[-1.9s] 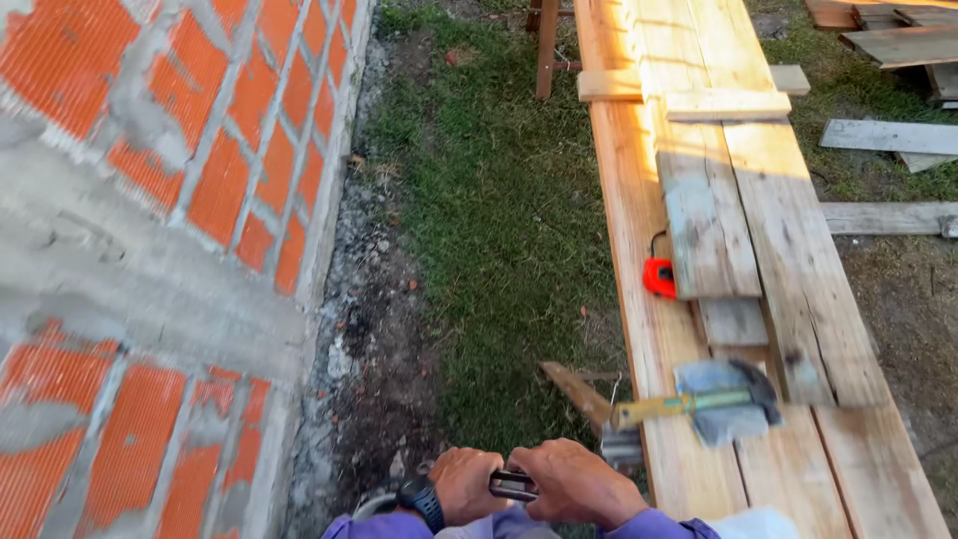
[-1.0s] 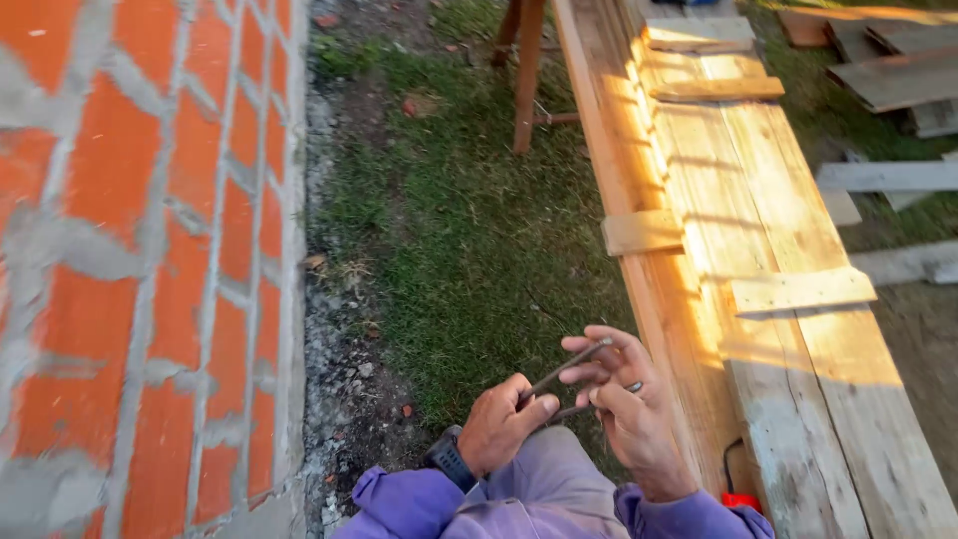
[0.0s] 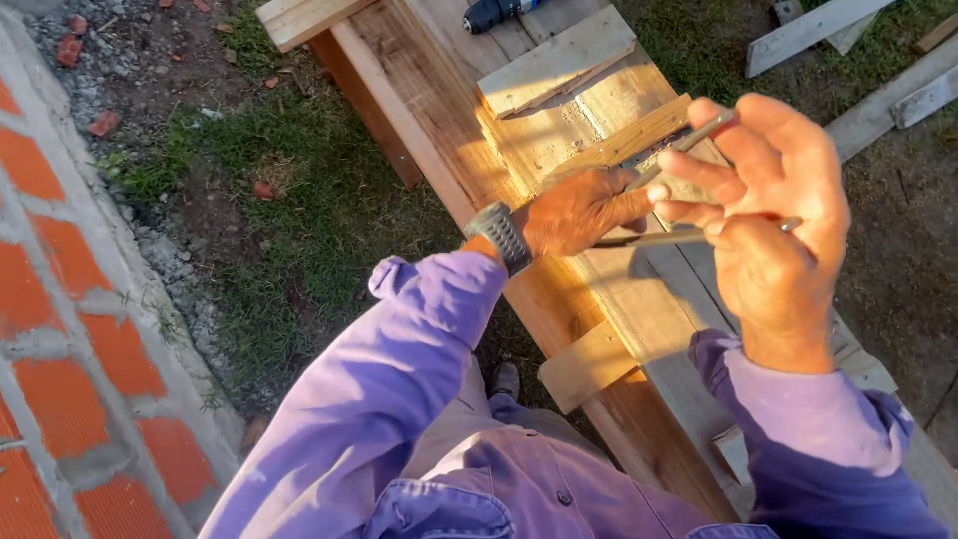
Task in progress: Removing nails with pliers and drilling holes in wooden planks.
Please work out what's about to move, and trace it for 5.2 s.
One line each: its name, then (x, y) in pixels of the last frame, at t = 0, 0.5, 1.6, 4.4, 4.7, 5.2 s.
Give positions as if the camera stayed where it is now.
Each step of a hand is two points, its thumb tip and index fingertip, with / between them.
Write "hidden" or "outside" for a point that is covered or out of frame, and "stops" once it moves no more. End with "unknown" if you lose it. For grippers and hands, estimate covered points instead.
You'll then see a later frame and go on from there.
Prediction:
long-handled metal pincers: (659, 207) (635, 72) (650, 72) (669, 104) (668, 112) (715, 143)
left hand: (660, 191)/(635, 230) (663, 52)/(652, 112) (641, 146)/(644, 110) (653, 156)/(657, 128) (659, 173)/(656, 137) (703, 185)/(681, 153)
right hand: (715, 228)/(749, 112) (683, 79)/outside (674, 44)/outside (696, 67)/(768, 84) (754, 85)/(728, 93) unknown

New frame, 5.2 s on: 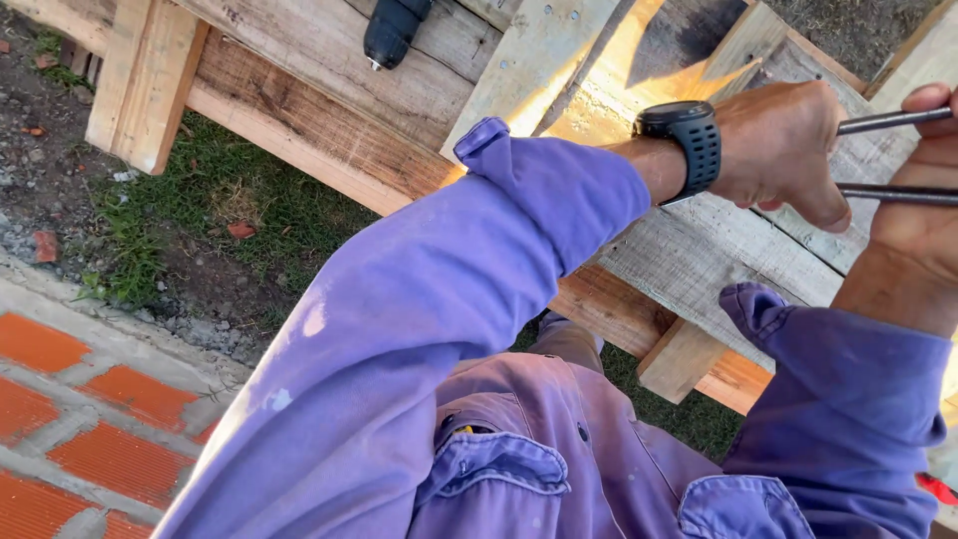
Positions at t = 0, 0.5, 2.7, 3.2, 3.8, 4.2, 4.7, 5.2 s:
long-handled metal pincers: (846, 159) (787, 171) (760, 171) (765, 172) (769, 187) (766, 190) (780, 204) (814, 219)
left hand: (835, 230)/(790, 188) (793, 257)/(762, 200) (848, 144)/(737, 168) (851, 146)/(736, 163) (843, 185)/(745, 188) (840, 206)/(740, 173) (741, 289)/(793, 168) (778, 218)/(832, 180)

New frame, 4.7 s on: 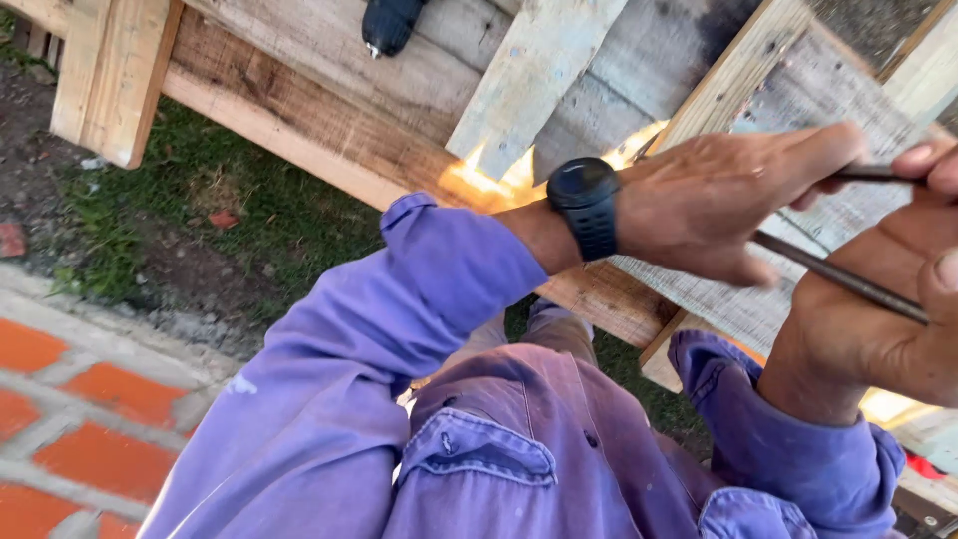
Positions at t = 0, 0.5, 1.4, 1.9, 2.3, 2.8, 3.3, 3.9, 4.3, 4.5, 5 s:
long-handled metal pincers: (816, 217) (839, 226) (775, 191) (811, 157) (820, 181) (816, 195) (824, 183) (769, 174) (800, 198) (838, 179) (778, 165)
left hand: (764, 298)/(830, 179) (802, 224)/(865, 189) (655, 79)/(645, 66) (792, 152)/(765, 120) (895, 140)/(779, 167) (858, 136)/(765, 152) (760, 261)/(743, 186) (783, 158)/(780, 142) (769, 239)/(798, 157) (796, 244)/(861, 137) (809, 162)/(767, 159)
right hand: (951, 271)/(938, 195) outside/(936, 207) (936, 224)/(948, 212) outside unknown

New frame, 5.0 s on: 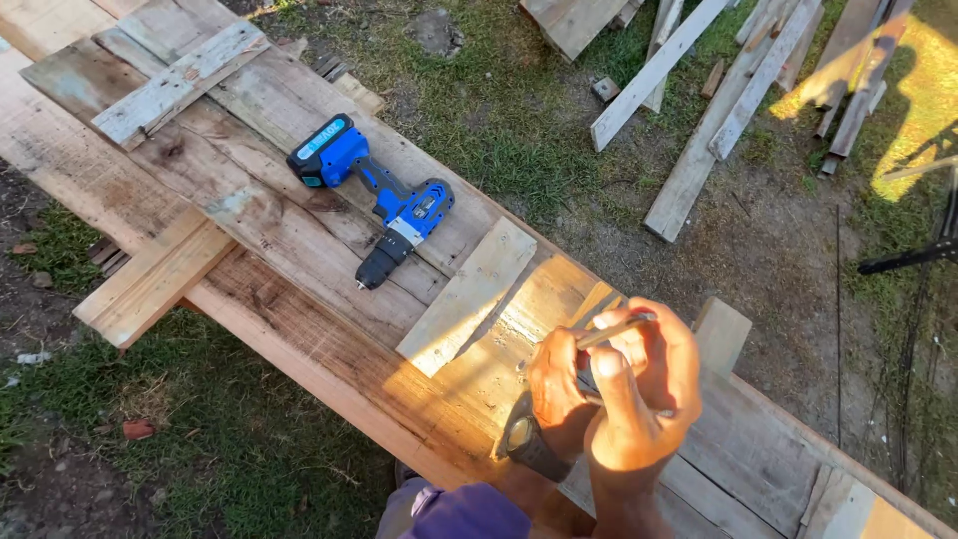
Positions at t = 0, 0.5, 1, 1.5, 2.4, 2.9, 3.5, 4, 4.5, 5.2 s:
long-handled metal pincers: (596, 362) (618, 361) (606, 373) (616, 358) (620, 356) (588, 338) (636, 352) (635, 357) (637, 368) (643, 377)
left hand: (625, 370)/(603, 369) (622, 392)/(620, 360) (625, 370)/(598, 356) (620, 391)/(622, 370) (642, 400)/(650, 367) (634, 367)/(627, 347) (674, 339)/(651, 376) (672, 343)/(651, 385) (674, 361)/(647, 393) (660, 409)/(644, 411)
right hand: (610, 353)/(640, 309) (649, 379)/(587, 367) (636, 383)/(638, 313) (659, 381)/(588, 356) (688, 337)/(648, 296) (653, 349)/(576, 308) (701, 395)/(706, 276) (696, 406)/(729, 293) (703, 401)/(744, 316) (709, 424)/(757, 344)

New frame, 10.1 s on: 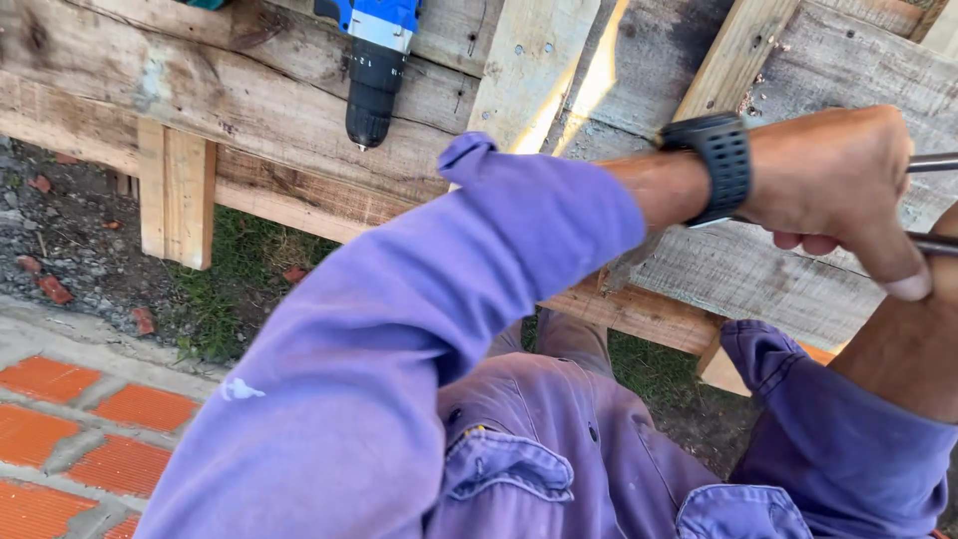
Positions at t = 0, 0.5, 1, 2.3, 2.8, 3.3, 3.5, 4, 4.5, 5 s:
long-handled metal pincers: (883, 207) (845, 195) (810, 221) (847, 183) (807, 203) (823, 186) (836, 193) (865, 152) (839, 176) (803, 194)
left hand: (910, 293)/(847, 245) (936, 269)/(872, 226) (816, 303)/(802, 275) (940, 251)/(839, 228) (810, 282)/(781, 261) (876, 260)/(812, 241) (878, 263)/(805, 245) outside/(870, 187) (897, 251)/(827, 233) (809, 271)/(784, 250)

